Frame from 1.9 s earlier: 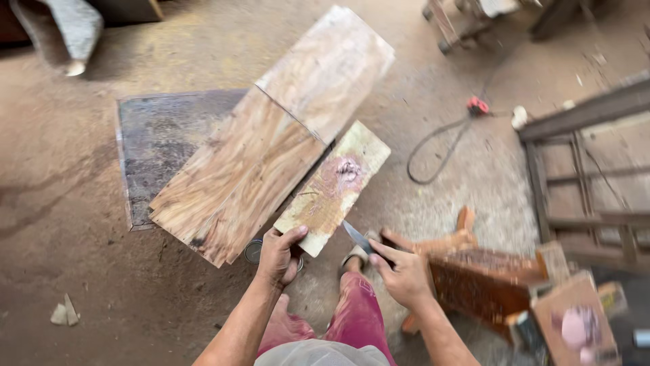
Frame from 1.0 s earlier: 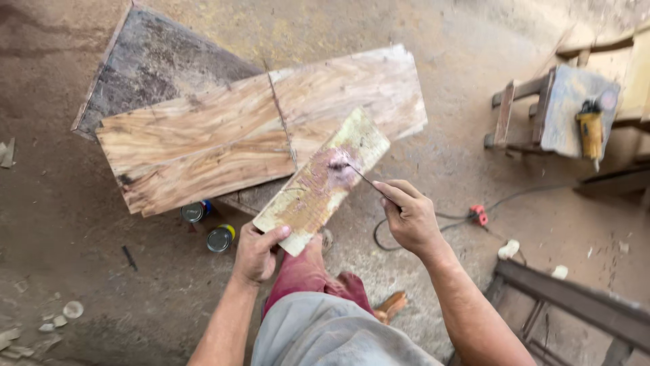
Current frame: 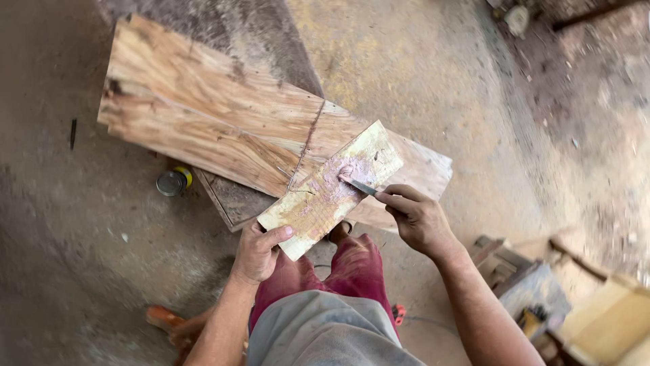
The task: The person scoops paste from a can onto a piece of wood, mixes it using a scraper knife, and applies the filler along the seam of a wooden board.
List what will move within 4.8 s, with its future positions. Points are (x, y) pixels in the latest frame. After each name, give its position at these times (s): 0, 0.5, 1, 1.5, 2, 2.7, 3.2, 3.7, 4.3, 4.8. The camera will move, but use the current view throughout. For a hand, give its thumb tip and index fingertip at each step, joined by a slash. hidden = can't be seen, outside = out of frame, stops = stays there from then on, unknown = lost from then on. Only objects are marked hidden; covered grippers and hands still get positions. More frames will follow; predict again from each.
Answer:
small wooden mixing board with pink filler: (330, 190) (306, 200) (214, 145) (233, 166) (236, 175) (235, 185) stops
scraper knife with dark handle: (370, 191) (353, 207) (331, 174) (317, 150) stops
left hand: (294, 232)/(297, 208) (293, 245)/(289, 230) (224, 178)/(221, 168) (236, 190)/(226, 193) (238, 189)/(225, 194) (313, 200)/(307, 198) (327, 204)/(325, 198) stops
right hand: (388, 207)/(380, 195) (367, 215)/(358, 204) (341, 181)/(335, 173) (328, 149)/(322, 147) (323, 137)/(319, 140) stops

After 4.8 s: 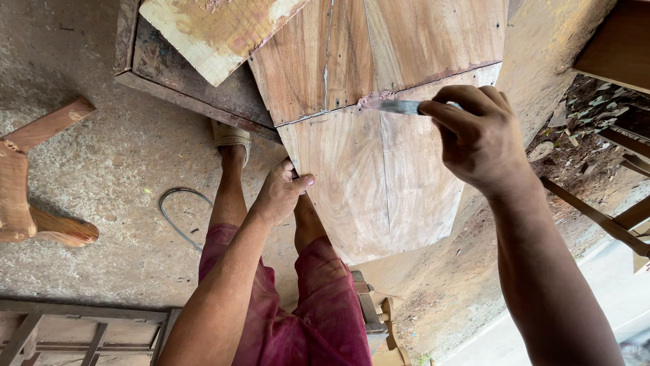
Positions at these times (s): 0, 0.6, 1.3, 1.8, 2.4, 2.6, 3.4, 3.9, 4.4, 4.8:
scraper knife with dark handle: (406, 107) (394, 109) (390, 104) (430, 92) (421, 114) (382, 129) (369, 117) (375, 104) (372, 106) (370, 124)
right hand: (435, 111)/(421, 110) (427, 112)/(406, 110) (422, 109)/(399, 107) (462, 83)/(448, 94) (434, 132)/(433, 120) (377, 160)/(379, 143) (402, 120)/(384, 115) (410, 101)/(387, 102) (403, 103)/(388, 109) (380, 147)/(378, 135)

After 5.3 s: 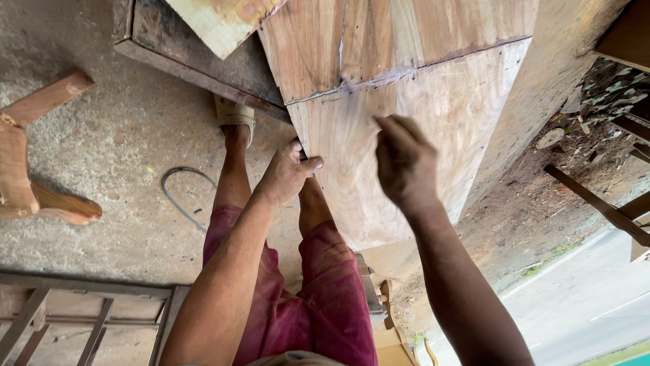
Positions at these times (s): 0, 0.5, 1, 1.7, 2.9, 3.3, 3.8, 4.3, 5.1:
scraper knife with dark handle: (374, 116) (429, 103) (463, 98) (454, 77) (499, 67) (409, 110) (401, 115) (414, 88) outside
left hand: (322, 164)/(324, 152) (319, 164)/(322, 152) (321, 162)/(324, 149) (322, 162)/(325, 152) (320, 163)/(321, 153) (320, 163)/(320, 154) (320, 164)/(322, 153) (322, 164)/(322, 149) (250, 122)/(246, 119)
right hand: (390, 133)/(386, 117) (434, 128)/(429, 120) (483, 111)/(478, 102) (482, 80)/(466, 81) (518, 74)/(514, 69) (412, 141)/(417, 123) (426, 128)/(417, 117) (436, 124)/(433, 99) outside

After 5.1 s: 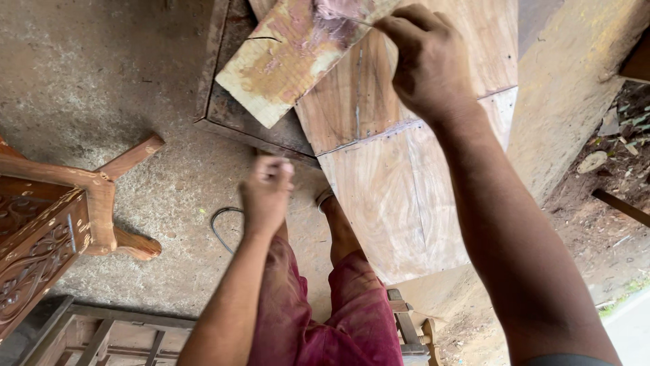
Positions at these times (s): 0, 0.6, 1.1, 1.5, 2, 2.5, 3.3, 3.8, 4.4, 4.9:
scraper knife with dark handle: (370, 24) (488, 159) (494, 144) (495, 134) (474, 140) (467, 142) (492, 135) (518, 129) (491, 135) (522, 130)
left hand: (288, 168)/(285, 166) (256, 287)/(237, 272) (302, 223)/(289, 188) (317, 275)/(315, 242) (356, 201)/(347, 184) (347, 195)/(345, 182) stops
right hand: (412, 32)/(376, 22) (500, 176)/(499, 166) (503, 161)/(504, 149) (504, 159)/(505, 143) (484, 166)/(483, 152) (472, 170)/(475, 154) (500, 159)/(494, 148) (520, 159)/(524, 140) (494, 166)/(498, 149) (520, 158)/(525, 141)

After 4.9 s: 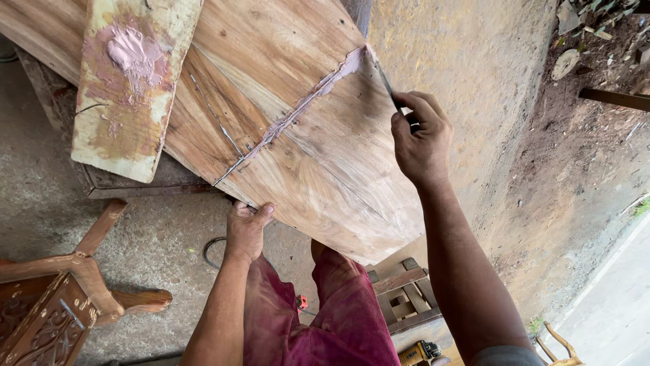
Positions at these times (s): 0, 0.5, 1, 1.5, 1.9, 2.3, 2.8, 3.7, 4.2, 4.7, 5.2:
scraper knife with dark handle: (387, 85) (381, 78) (373, 114) (380, 86) (382, 68) (330, 131) (337, 129) (260, 148) (264, 151) (260, 156) (246, 165)
right hand: (398, 115)/(395, 96) (393, 108)/(389, 90) (384, 129)/(376, 116) (398, 115)/(391, 103) (404, 91)/(395, 79) (354, 141)/(341, 133) (359, 144)/(340, 128) (284, 142)/(270, 145) (286, 147)/(275, 148) (284, 147)/(271, 151) (277, 153)/(257, 161)

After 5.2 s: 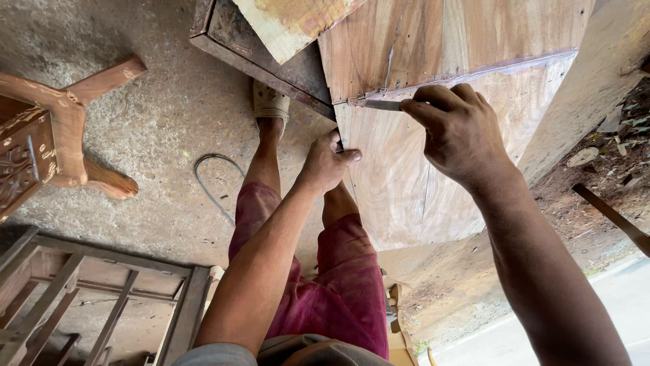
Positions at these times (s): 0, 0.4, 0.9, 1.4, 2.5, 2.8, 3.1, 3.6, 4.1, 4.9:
scraper knife with dark handle: (391, 106) (388, 105) (391, 107) (396, 122) (359, 130) (369, 119) (367, 128) (360, 128) (383, 119) (406, 100)
right hand: (435, 111)/(407, 107) (434, 110)/(411, 105) (418, 111)/(403, 108) (408, 145)/(409, 131) (370, 152)/(370, 136) (382, 144)/(379, 129) (382, 149)/(376, 134) (377, 148)/(370, 132) (393, 142)/(387, 130) (442, 103)/(422, 102)

